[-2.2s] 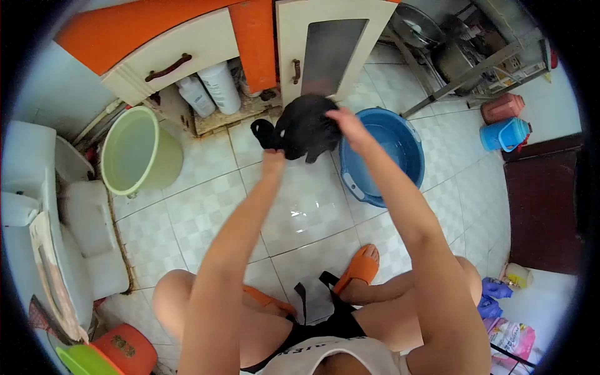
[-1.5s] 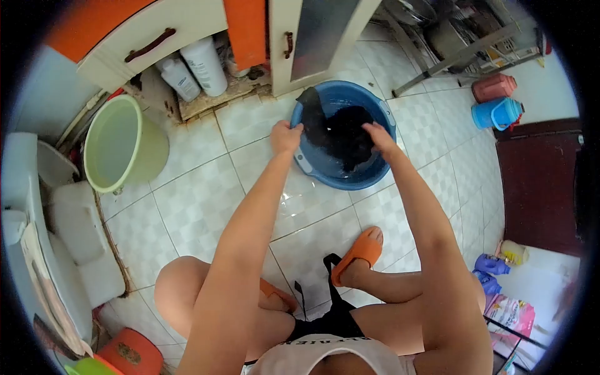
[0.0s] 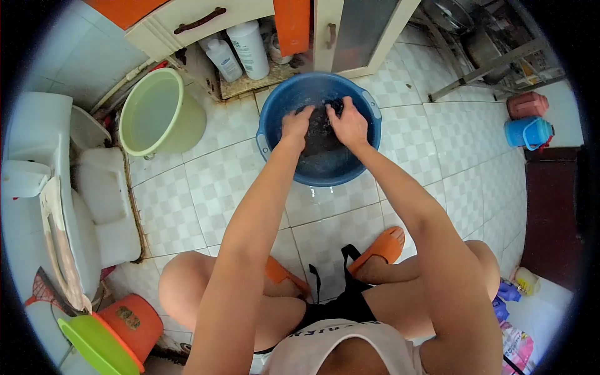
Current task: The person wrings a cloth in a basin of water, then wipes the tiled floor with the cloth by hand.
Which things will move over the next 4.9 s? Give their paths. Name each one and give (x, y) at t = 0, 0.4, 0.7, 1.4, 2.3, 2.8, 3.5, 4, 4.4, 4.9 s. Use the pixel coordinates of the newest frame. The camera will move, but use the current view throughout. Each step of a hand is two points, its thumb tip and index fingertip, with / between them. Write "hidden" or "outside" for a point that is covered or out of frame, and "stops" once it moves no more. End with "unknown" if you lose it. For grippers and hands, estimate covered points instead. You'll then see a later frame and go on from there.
black cloth: (322, 131) (316, 126) (316, 133) (316, 132) (300, 122) (309, 116) (305, 121) (328, 109) (320, 109) (317, 106)
left hand: (309, 105)/(300, 107) (305, 150)/(305, 122) (321, 137)/(311, 121) (303, 105)/(301, 112) (286, 105)/(310, 106) (292, 109)/(286, 115) (282, 100)/(316, 102) (303, 94)/(329, 91) (302, 101)/(335, 107) (305, 91)/(306, 89)
right hand: (327, 108)/(342, 103) (316, 142)/(320, 113) (314, 127)/(322, 105) (328, 115)/(341, 109) (307, 121)/(302, 106) (328, 122)/(330, 100) (315, 129)/(299, 101) (334, 85)/(314, 93) (320, 98)/(315, 80) (329, 81)/(322, 84)

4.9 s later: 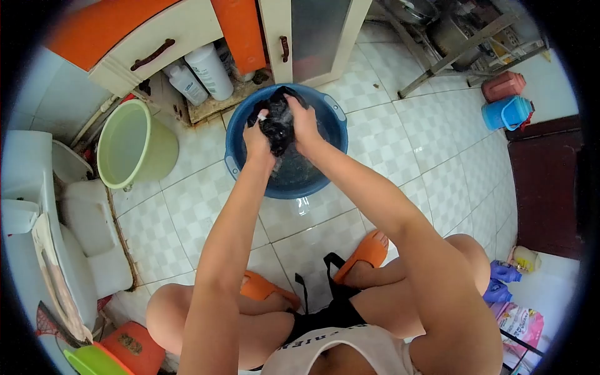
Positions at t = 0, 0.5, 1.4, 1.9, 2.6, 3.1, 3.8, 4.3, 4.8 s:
black cloth: (277, 122) (266, 117) (285, 109) (270, 137) (280, 120) (386, 105) (406, 124) (393, 178) (375, 169)
left hand: (264, 108)/(266, 106) (253, 106)/(251, 105) (262, 93)/(273, 100) (256, 103)/(275, 100) (257, 105)/(269, 115) (370, 110)/(367, 116) (371, 100)/(364, 104) (391, 212)/(385, 193) (368, 195)/(365, 171)
right hand: (286, 95)/(281, 98) (260, 112)/(263, 98) (286, 84)/(279, 81) (258, 157)/(253, 130) (280, 83)/(279, 102) (393, 83)/(382, 78) (470, 137)/(465, 134) (442, 182)/(438, 172) (377, 164)/(380, 130)

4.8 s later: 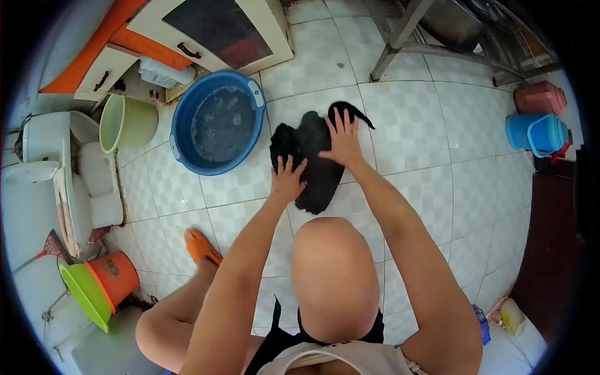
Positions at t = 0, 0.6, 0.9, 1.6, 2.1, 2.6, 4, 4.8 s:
black cloth: (315, 159) (324, 167) (330, 178) (331, 180) (401, 160) (466, 205) (481, 109) (481, 140)
left hand: (304, 185)/(306, 159) (308, 192)/(316, 167) (313, 205)/(322, 183) (318, 202)/(323, 181) (383, 176)/(386, 153) (445, 216)/(458, 209) (464, 132)/(469, 117) (471, 151)/(475, 140)
right hand: (320, 154)/(327, 117) (332, 184)/(347, 161) (336, 205)/(352, 178) (353, 203)/(352, 180) (422, 179)/(431, 159) (462, 219)/(482, 220) (486, 107)/(498, 103) (512, 176)/(514, 165)

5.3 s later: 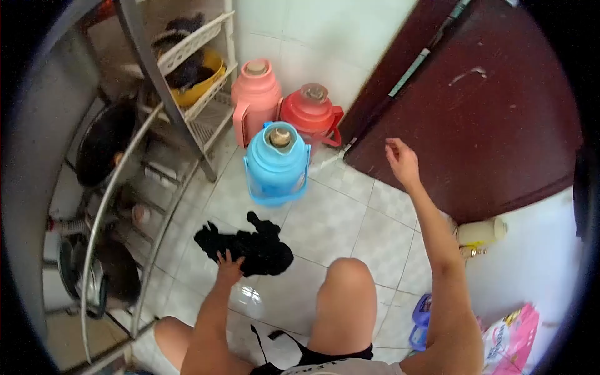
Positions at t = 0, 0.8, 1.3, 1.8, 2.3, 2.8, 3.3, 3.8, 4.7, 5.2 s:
black cloth: (248, 248) (270, 264) (258, 241) (321, 278) (303, 255) (332, 215) (313, 248) (424, 247) (332, 266) (354, 272)
left hand: (247, 273)/(245, 256) (297, 301)/(298, 288) (276, 266)/(277, 256) (317, 304)/(321, 292) (293, 296)/(294, 279) (308, 276)/(311, 260) (305, 280)/(309, 264) (317, 280)/(319, 267) (330, 294)/(331, 279) (339, 288)/(342, 279)
right hand: (387, 149)/(387, 142) (280, 280)/(266, 267) (265, 243)/(256, 233) (335, 277)/(346, 256) (298, 236)/(295, 229) (319, 219)/(327, 204) (311, 252)/(308, 240) (428, 246)/(431, 248) (330, 293)/(331, 274) (350, 278)/(365, 262)

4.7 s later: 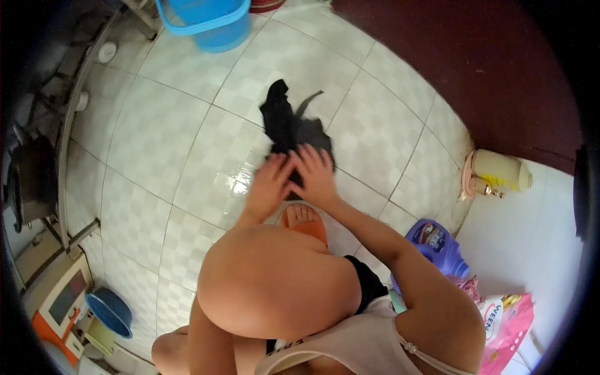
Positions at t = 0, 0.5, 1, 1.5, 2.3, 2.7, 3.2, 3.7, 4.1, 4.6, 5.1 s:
black cloth: (296, 141) (331, 157) (157, 191) (159, 214) (170, 243) (167, 240) (192, 221) (147, 231) (145, 217) (199, 104) (150, 197)
left hand: (290, 184)/(291, 160) (306, 179)/(312, 165) (158, 242)/(157, 219) (166, 225)/(146, 213) (184, 260)/(165, 248) (192, 256)/(176, 245) (203, 239)/(195, 224) (172, 249)/(152, 241) (168, 237)/(151, 221) (212, 130)/(202, 104) (159, 221)/(147, 205)
right hand: (290, 183)/(293, 152) (324, 166)/(348, 146) (178, 221)/(159, 193) (166, 232)/(153, 191) (199, 252)/(177, 247) (192, 247)/(165, 242) (227, 224)/(197, 217) (164, 244)/(145, 237) (159, 225)/(139, 220) (223, 108)/(226, 83) (167, 211)/(160, 192)

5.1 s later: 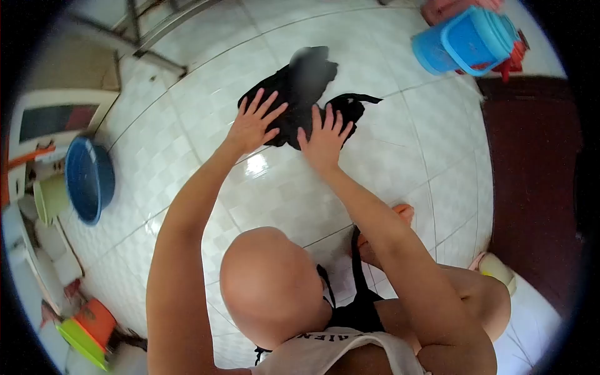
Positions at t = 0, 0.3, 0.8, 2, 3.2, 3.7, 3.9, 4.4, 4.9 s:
black cloth: (298, 101) (224, 150) (217, 170) (207, 155) (208, 95) (226, 126) (213, 124) (86, 43) (166, 50)
left hand: (278, 129)/(286, 105) (216, 181)/(213, 160) (198, 199)/(198, 201) (219, 182)/(203, 163) (211, 128)/(209, 106) (223, 157)/(227, 143) (199, 149)/(198, 135) (80, 83)/(71, 68) (176, 79)/(170, 69)
right hand: (302, 128)/(317, 107) (236, 163)/(243, 146) (207, 167)/(206, 157) (218, 166)/(205, 141) (215, 107)/(211, 75) (239, 146)/(233, 121) (220, 132)/(223, 112) (100, 53)/(77, 48) (174, 56)/(153, 55)

